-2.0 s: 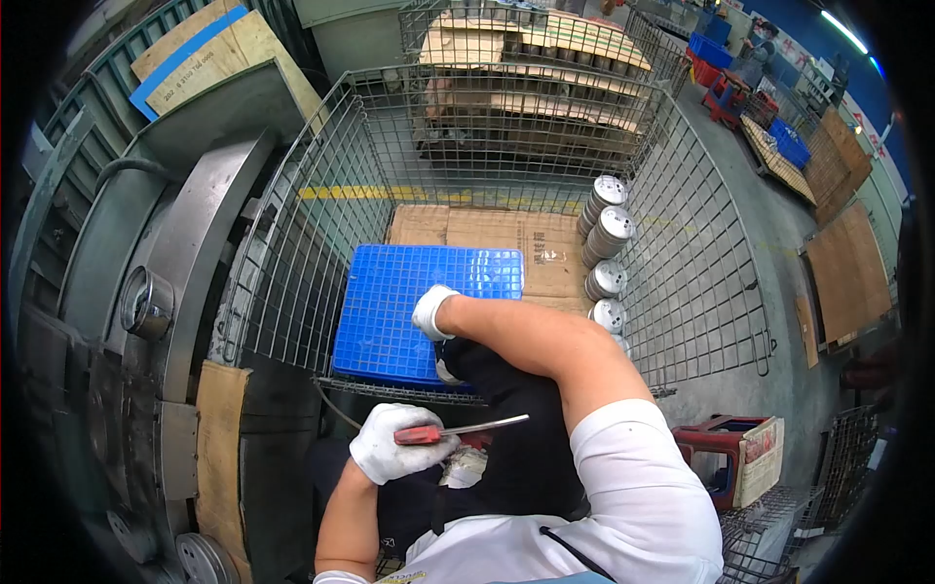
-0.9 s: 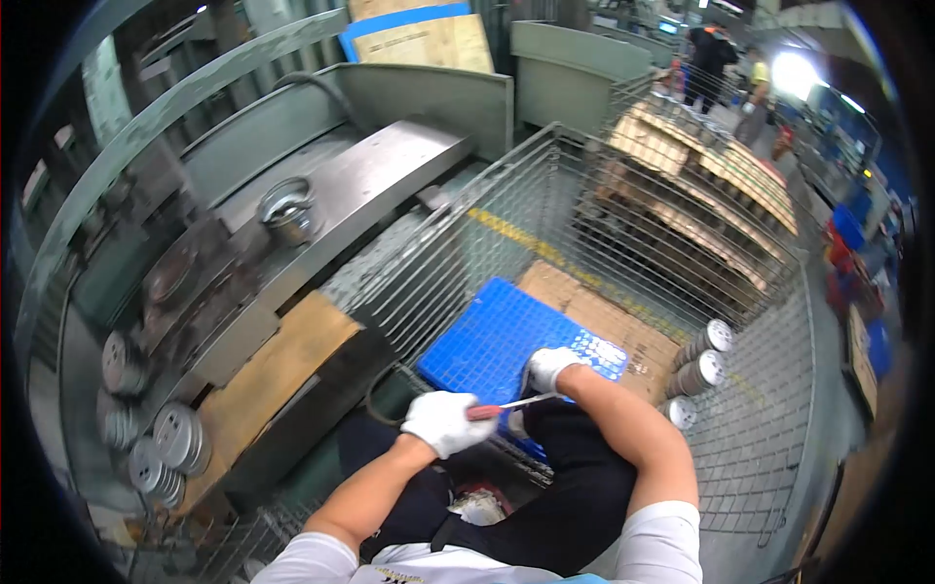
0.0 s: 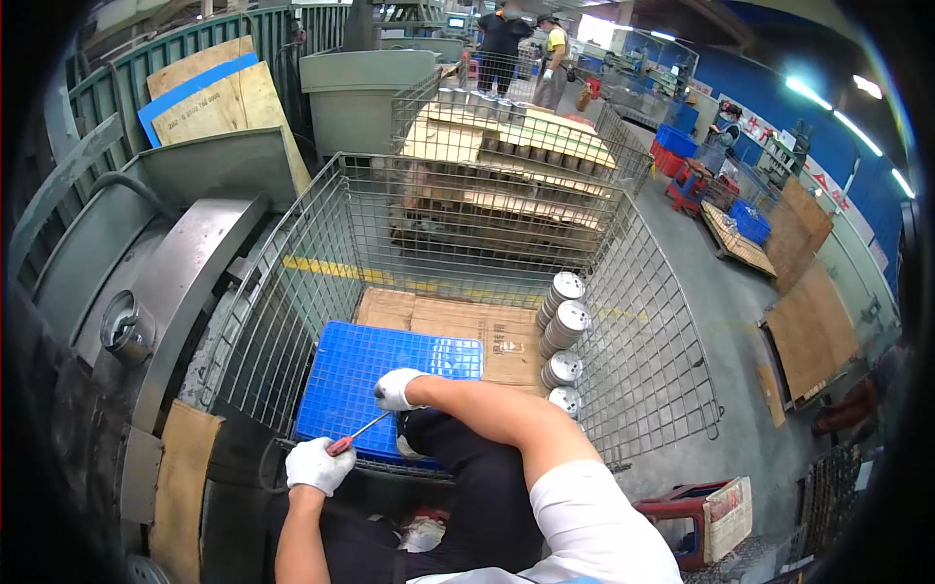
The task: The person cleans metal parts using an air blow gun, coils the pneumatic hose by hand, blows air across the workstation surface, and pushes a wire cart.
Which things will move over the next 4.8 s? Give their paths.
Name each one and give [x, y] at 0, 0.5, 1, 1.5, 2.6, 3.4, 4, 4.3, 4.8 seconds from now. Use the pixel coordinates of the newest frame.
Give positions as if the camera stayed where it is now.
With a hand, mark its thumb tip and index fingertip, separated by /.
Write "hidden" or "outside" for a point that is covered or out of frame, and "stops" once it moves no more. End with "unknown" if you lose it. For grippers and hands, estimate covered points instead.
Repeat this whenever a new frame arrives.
red air blow gun with hose: [340, 445] [337, 442] [348, 452] [321, 437] [331, 441] [325, 438] [347, 449] [365, 463] [347, 446]
left hand: [350, 449]/[334, 457] [350, 446]/[335, 452] [368, 453]/[357, 457] [338, 432]/[333, 439] [347, 446]/[331, 449] [336, 440]/[323, 448] [365, 454]/[349, 454] [390, 470]/[374, 467] [360, 446]/[343, 452]
right hand: [384, 403]/[384, 401] [380, 404]/[380, 399] [383, 405]/[383, 401] [384, 385]/[374, 377] [372, 400]/[372, 391] [372, 407]/[373, 399] [376, 406]/[377, 396] stops

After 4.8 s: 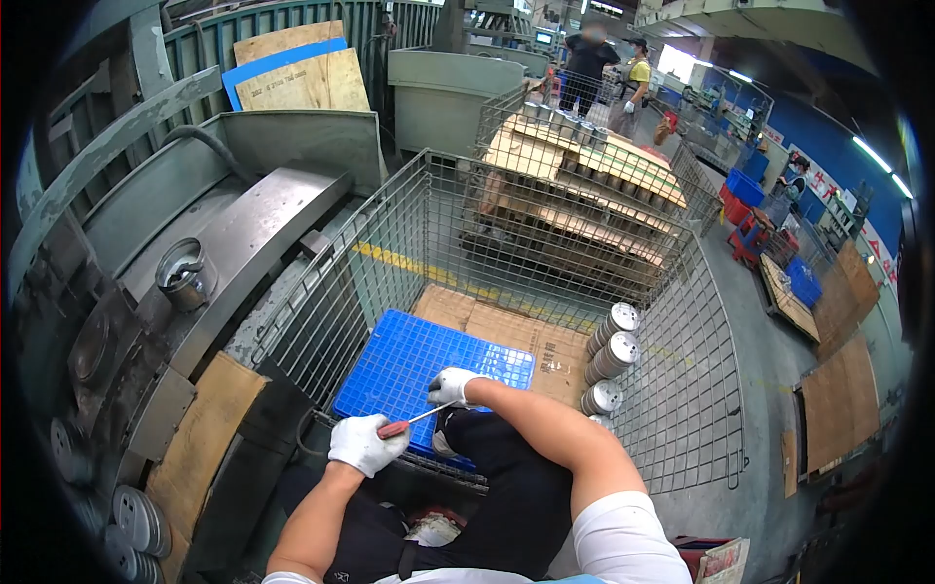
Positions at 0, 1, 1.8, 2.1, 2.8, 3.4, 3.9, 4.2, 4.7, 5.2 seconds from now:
red air blow gun with hose: [393, 429] [379, 420] [429, 459] [449, 477] [428, 453] [441, 472] [432, 446] [421, 433] [385, 421] [390, 422]
left hand: [406, 432]/[387, 434] [391, 426]/[373, 429] [450, 467]/[433, 463] [470, 491]/[452, 482] [448, 467]/[433, 458] [465, 489]/[446, 483] [449, 448]/[430, 447] [436, 436]/[418, 435] [399, 424]/[381, 427] [405, 424]/[387, 426]
right hand: [429, 399]/[431, 393] [429, 392]/[430, 386] [432, 401]/[434, 394] [434, 401]/[436, 397] [446, 396]/[451, 394] [449, 395]/[453, 395] [451, 395]/[454, 390] [446, 395]/[450, 390] [432, 391]/[435, 388] [436, 395]/[438, 390]

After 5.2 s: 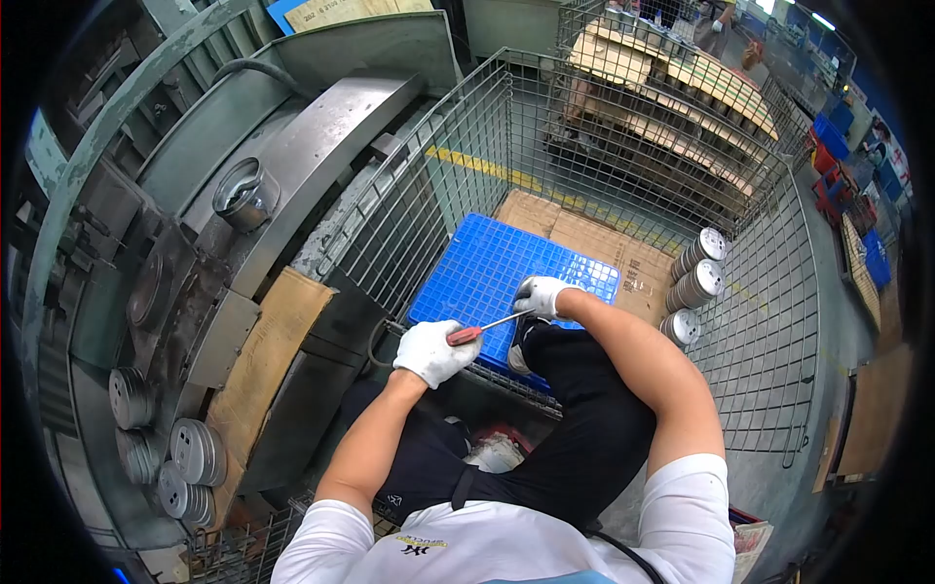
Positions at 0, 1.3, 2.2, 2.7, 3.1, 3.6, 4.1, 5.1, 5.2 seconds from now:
red air blow gun with hose: [465, 336] [455, 327] [456, 325] [461, 329] [459, 330] [457, 329] [402, 273] [332, 226] [333, 227]
left hand: [481, 339]/[461, 340] [472, 330]/[452, 335] [473, 327]/[452, 334] [475, 333]/[457, 339] [475, 336]/[452, 341] [472, 335]/[449, 340] [424, 266]/[409, 245] [353, 239]/[316, 210] [352, 240]/[315, 210]
right hand: [516, 307]/[518, 301] [499, 308]/[500, 293] [500, 304]/[501, 289] [498, 307]/[503, 296] [500, 307]/[504, 294] [507, 301]/[508, 290] stops

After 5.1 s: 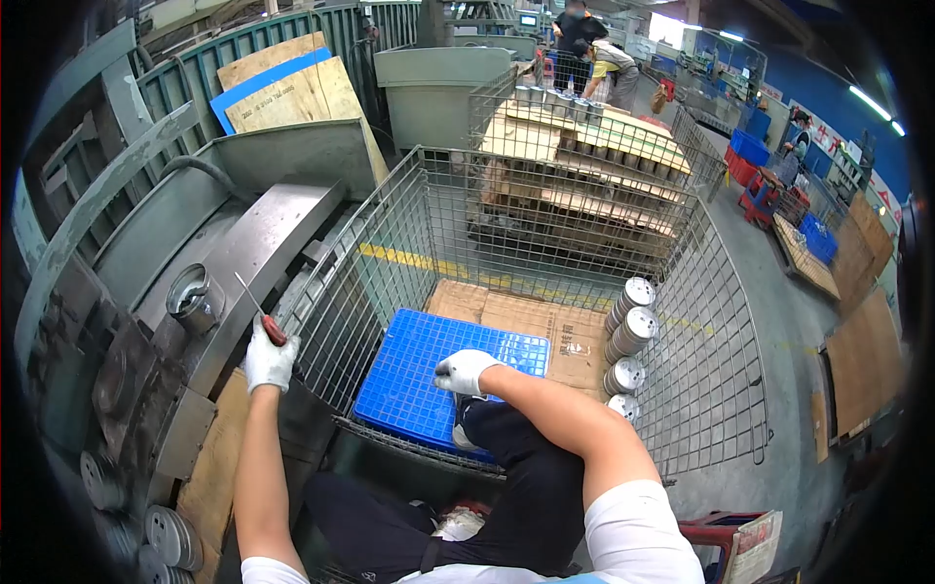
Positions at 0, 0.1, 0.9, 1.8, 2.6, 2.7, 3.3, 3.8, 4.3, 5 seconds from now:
left hand: [293, 341]/[258, 315] [292, 343]/[257, 315] [462, 362]/[457, 349] [453, 387]/[454, 401] [404, 406]/[411, 414] [397, 412]/[404, 419] [421, 429]/[433, 434] [425, 405]/[430, 413] [434, 417]/[438, 419] [350, 437]/[354, 437]
right hand: [437, 383]/[440, 374] [437, 383]/[440, 375] [430, 404]/[425, 395] [437, 438]/[434, 436] [400, 453]/[401, 449] [394, 460]/[397, 454] [419, 475]/[424, 470] [413, 452]/[418, 450] [418, 464]/[417, 463] [302, 387]/[302, 346]

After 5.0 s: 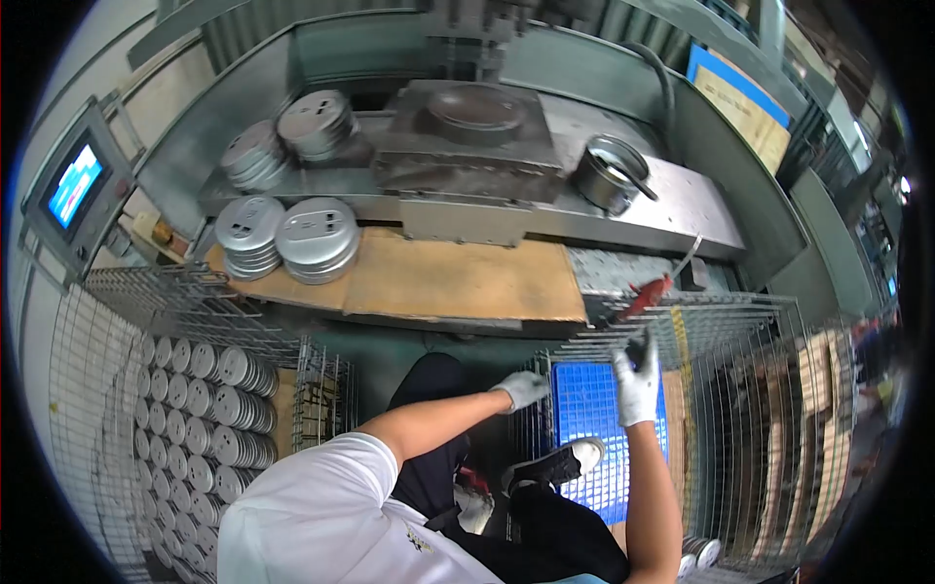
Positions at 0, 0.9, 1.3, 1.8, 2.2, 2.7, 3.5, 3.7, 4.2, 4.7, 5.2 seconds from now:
red air blow gun with hose: [649, 295] [538, 168] [477, 155] [510, 121] [564, 183] [707, 283] [655, 288] [650, 288] [647, 278] [629, 240] [661, 232]
left hand: [547, 389]/[544, 389] [511, 310]/[504, 294] [514, 311]/[510, 297] [515, 312]/[510, 297] [514, 310]/[509, 297] [601, 314]/[607, 291] [655, 309]/[647, 285] [651, 308]/[644, 285] [649, 301]/[641, 282] [640, 266]/[636, 256] [673, 255]/[675, 226]
right hand: [616, 352]/[647, 328] [527, 175]/[551, 178] [470, 168]/[497, 172] [497, 128]/[524, 139] [544, 186]/[566, 189] [688, 269]/[690, 271] [553, 403]/[561, 388] [553, 410]/[559, 396] [569, 419]/[572, 407] stops

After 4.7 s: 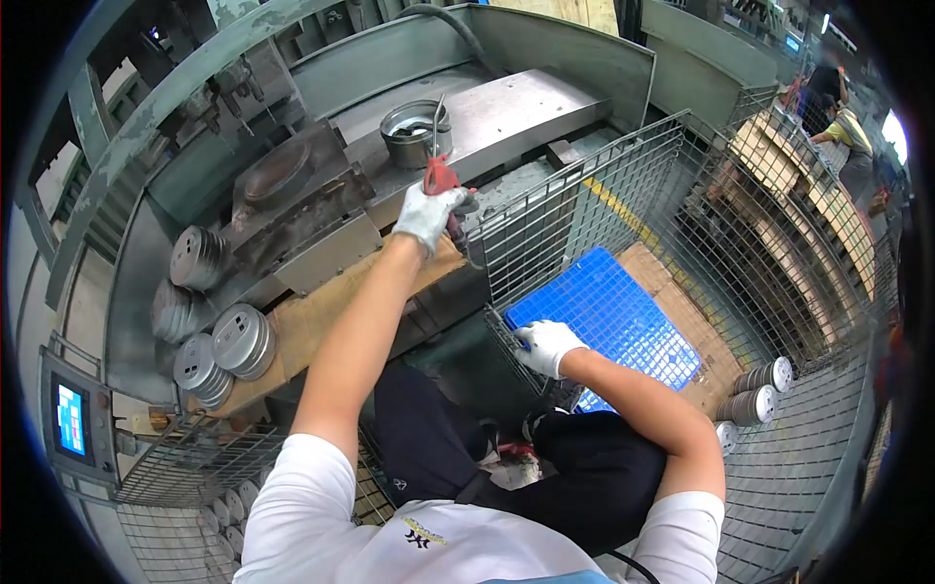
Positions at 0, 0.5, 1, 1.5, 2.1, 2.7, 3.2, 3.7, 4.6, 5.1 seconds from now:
red air blow gun with hose: [440, 180] [458, 153] [505, 178] [509, 181] [513, 175] [515, 177] [506, 178] [611, 91] hidden hidden
wire mesh cage cart: [672, 307] [672, 307] [672, 307] [672, 307] [672, 307] [672, 307] [695, 325] [694, 313] [719, 333] [733, 354]
left hand: [463, 192]/[459, 186] [480, 162]/[471, 137] [520, 190]/[507, 189] [517, 213]/[509, 184] [521, 205]/[513, 183] [518, 208]/[514, 180] [521, 198]/[518, 190] [627, 102]/[617, 100] unknown
right hand: [518, 351]/[518, 337] [517, 349]/[517, 337] [527, 352]/[527, 343] [530, 358]/[528, 345] [625, 367]/[636, 357] [684, 482]/[698, 470] [781, 540]/[799, 540] [784, 533]/[794, 537] [769, 558]/[777, 556] [765, 557]/[762, 558]

